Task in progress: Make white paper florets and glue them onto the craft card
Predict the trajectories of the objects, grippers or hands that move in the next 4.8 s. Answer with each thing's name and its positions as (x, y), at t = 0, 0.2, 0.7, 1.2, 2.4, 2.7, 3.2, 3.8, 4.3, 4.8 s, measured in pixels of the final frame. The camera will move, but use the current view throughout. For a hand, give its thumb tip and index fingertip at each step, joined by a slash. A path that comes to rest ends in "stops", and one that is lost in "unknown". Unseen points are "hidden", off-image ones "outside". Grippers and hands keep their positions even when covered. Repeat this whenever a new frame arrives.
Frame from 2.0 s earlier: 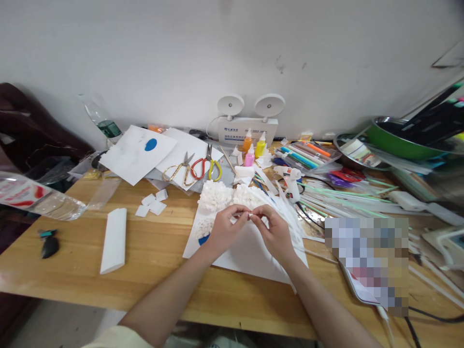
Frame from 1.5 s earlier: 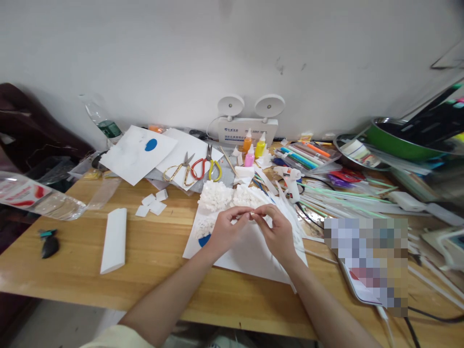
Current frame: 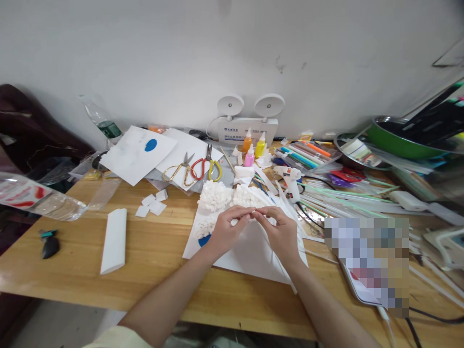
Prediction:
left hand: (250, 216)/(258, 211) (249, 215)/(257, 211) (250, 213)/(251, 214) (247, 212)/(249, 214) (250, 214)/(257, 213) (248, 213)/(254, 210) (249, 213)/(252, 214) (249, 215)/(255, 215) (248, 213)/(249, 208) (252, 215)/(256, 212)

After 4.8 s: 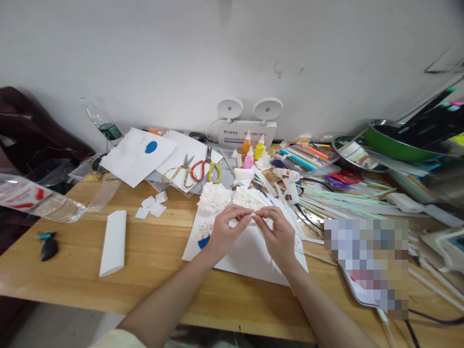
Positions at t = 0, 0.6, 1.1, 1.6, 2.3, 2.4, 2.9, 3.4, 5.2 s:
white paper strip floret: (253, 214) (255, 218) (252, 216) (252, 216) (252, 215) (251, 216) (252, 216) (255, 215) (239, 206)
left hand: (251, 216)/(255, 213) (255, 221)/(255, 220) (251, 218)/(253, 215) (250, 218)/(253, 216) (249, 217)/(252, 215) (250, 217)/(252, 215) (250, 218)/(252, 217) (254, 219)/(254, 213) (240, 208)/(238, 207)

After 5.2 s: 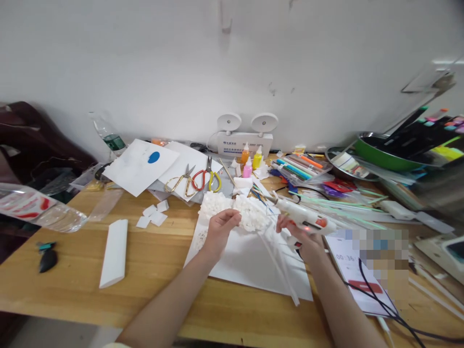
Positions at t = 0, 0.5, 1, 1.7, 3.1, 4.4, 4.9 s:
white hot glue gun: hidden (288, 228) (288, 227) (290, 227) (289, 223) (290, 189) (292, 190)
white paper strip floret: (240, 214) (242, 216) (243, 216) (243, 216) (241, 215) (217, 204) (211, 242)
left hand: (240, 216)/(239, 215) (243, 216)/(242, 218) (244, 217)/(243, 217) (244, 217)/(244, 219) (242, 217)/(241, 217) (217, 207)/(217, 205) (211, 243)/(216, 244)

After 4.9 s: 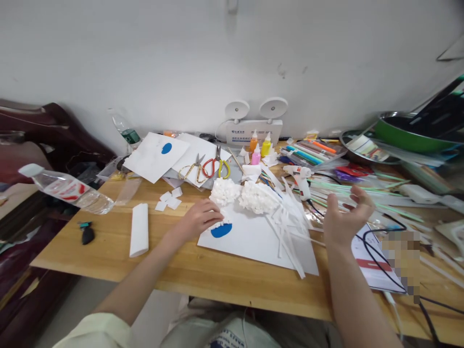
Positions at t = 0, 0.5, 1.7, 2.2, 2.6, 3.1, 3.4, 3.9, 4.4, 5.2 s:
white paper strip: hidden hidden hidden hidden hidden hidden hidden (288, 205) (268, 189) (260, 210)
left hand: (222, 221)/(226, 222) (224, 222)/(228, 227) (224, 223)/(228, 226) (227, 220)/(227, 216) (227, 220)/(226, 215) (231, 221)/(228, 215) (225, 213)/(225, 212) (210, 210)/(213, 209) (252, 202)/(255, 190) (256, 207)/(256, 212)
right hand: (331, 197)/(354, 186) (335, 198)/(350, 188) (334, 196)/(341, 187) (333, 198)/(338, 188) (334, 198)/(339, 188) (327, 197)/(321, 194) (290, 220)/(290, 221) (292, 208)/(291, 203) (276, 196)/(275, 195) (262, 211)/(262, 213)

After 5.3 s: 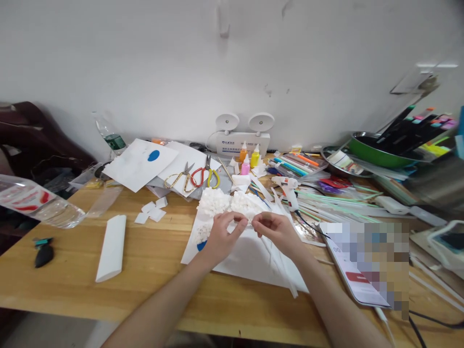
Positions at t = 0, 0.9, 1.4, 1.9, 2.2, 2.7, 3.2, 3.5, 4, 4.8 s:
left hand: (247, 220)/(248, 224) (247, 225)/(247, 232) (247, 225)/(247, 231) (248, 225)/(248, 230) (248, 225)/(249, 229) (248, 225)/(249, 227) (249, 228)/(250, 229) (241, 225)/(242, 222) (248, 225)/(250, 223) (250, 229)/(256, 225)

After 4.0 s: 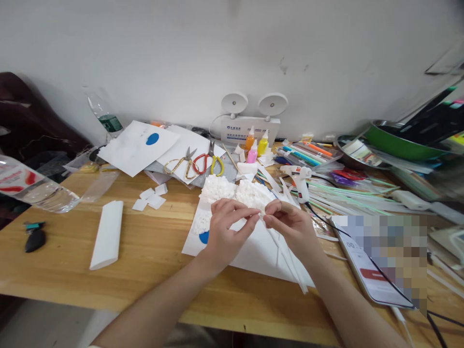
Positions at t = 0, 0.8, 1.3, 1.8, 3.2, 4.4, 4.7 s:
left hand: (258, 216)/(261, 214) (261, 221)/(267, 216) (265, 228)/(269, 225) (260, 221)/(262, 224) (261, 221)/(262, 222) (256, 218)/(263, 214) (254, 219)/(264, 216)

